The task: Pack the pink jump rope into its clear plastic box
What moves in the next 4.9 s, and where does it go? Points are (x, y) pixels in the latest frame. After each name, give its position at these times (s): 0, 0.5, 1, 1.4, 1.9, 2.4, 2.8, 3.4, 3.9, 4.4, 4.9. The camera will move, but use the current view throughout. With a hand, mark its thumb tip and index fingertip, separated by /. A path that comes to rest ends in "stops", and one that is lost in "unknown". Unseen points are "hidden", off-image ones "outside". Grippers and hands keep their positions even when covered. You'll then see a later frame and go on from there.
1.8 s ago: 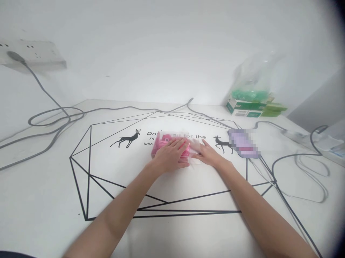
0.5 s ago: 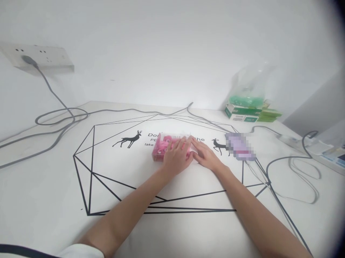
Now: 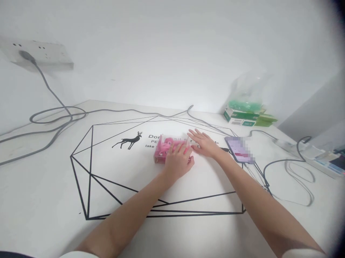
clear plastic box with pink end: (173, 150) (174, 151) (174, 151) (174, 151) (173, 150) (175, 150) (174, 151) (173, 150) (176, 152) (181, 156) (185, 157)
pink jump rope: (174, 150) (174, 151) (175, 152) (174, 151) (174, 151) (178, 151) (176, 152) (174, 150) (177, 152) (182, 156) (185, 156)
left hand: (191, 156)/(192, 149) (191, 156)/(192, 150) (192, 155)/(195, 140) (192, 156)/(196, 153) (192, 155)/(193, 151) (184, 167)/(183, 144) (177, 165)/(177, 142) (172, 162)/(174, 143) (174, 174)/(174, 146) (173, 171)/(175, 151) (179, 171)/(178, 154)
right hand: (193, 147)/(186, 135) (193, 148)/(190, 140) (194, 156)/(187, 144) (198, 152)/(192, 146) (193, 153)/(189, 150) (193, 150)/(190, 144) (181, 155)/(183, 142) (187, 157)/(180, 148) (189, 155)/(183, 149) (184, 174)/(184, 158) (195, 176)/(190, 162)

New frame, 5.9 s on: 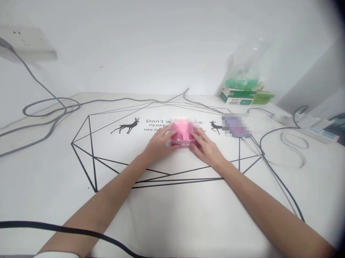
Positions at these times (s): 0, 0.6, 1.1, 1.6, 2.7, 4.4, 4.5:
left hand: (178, 145)/(177, 134) (176, 143)/(176, 129) (164, 137)/(165, 129) (164, 139)/(165, 133) (172, 141)/(179, 134) (177, 144)/(179, 138) (178, 143)/(184, 132)
right hand: (193, 145)/(190, 132) (192, 141)/(190, 131) (203, 136)/(200, 131) (203, 139)/(200, 133) (198, 138)/(193, 131) (194, 141)/(189, 134) (195, 141)/(189, 134)

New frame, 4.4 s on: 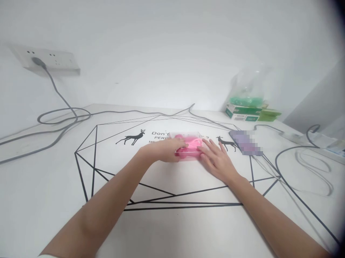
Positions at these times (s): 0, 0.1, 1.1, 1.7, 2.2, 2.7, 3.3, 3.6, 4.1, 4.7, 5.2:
clear plastic box with pink end: (187, 148) (188, 147) (185, 151) (181, 156) (181, 155) (181, 155) (181, 154) stops
pink jump rope: (188, 147) (189, 147) (188, 150) (185, 155) (184, 155) (185, 155) (183, 154) stops
left hand: (184, 159)/(187, 153) (185, 157)/(191, 145) (190, 163)/(193, 142) (190, 169)/(191, 140) (191, 169)/(195, 141) (195, 168)/(197, 141) (201, 165)/(202, 163) (204, 173)/(205, 164) (206, 175)/(201, 170) (201, 174)/(203, 165) (201, 174)/(205, 166)
right hand: (203, 156)/(197, 148) (203, 156)/(197, 148) (205, 154)/(198, 151) (201, 162)/(199, 142) (206, 152)/(198, 149) (205, 147)/(200, 144) (207, 151)/(203, 146) (208, 150)/(202, 146) (201, 154)/(197, 144) (203, 149)/(195, 134) (196, 141)/(186, 136)

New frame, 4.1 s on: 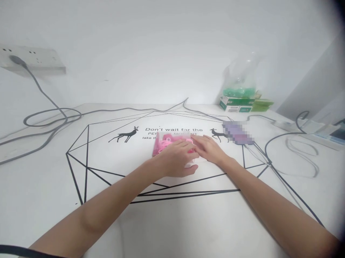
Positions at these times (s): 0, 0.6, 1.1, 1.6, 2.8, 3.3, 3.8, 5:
left hand: (197, 166)/(192, 162) (192, 165)/(195, 157) (192, 165)/(196, 157) (195, 170)/(198, 156) (186, 162)/(185, 139) (184, 159)/(184, 138) (200, 173)/(198, 167) (205, 175)/(203, 161)
right hand: (194, 147)/(189, 137) (195, 142)/(187, 127) (188, 134)/(178, 130) (193, 140)/(188, 129) (185, 158)/(179, 144) (183, 157)/(177, 142) unknown

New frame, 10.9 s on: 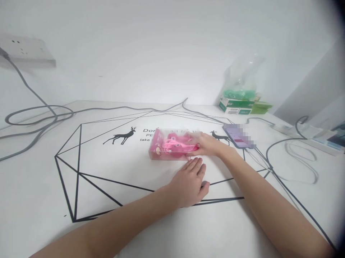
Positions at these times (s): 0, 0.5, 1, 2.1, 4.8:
pink jump rope: (180, 145) (183, 145) (182, 144) (185, 143) (189, 143)
right hand: (188, 155)/(184, 147) (189, 156)/(185, 145) (188, 157)/(184, 145) (189, 153)/(184, 145) (193, 153)/(196, 147)

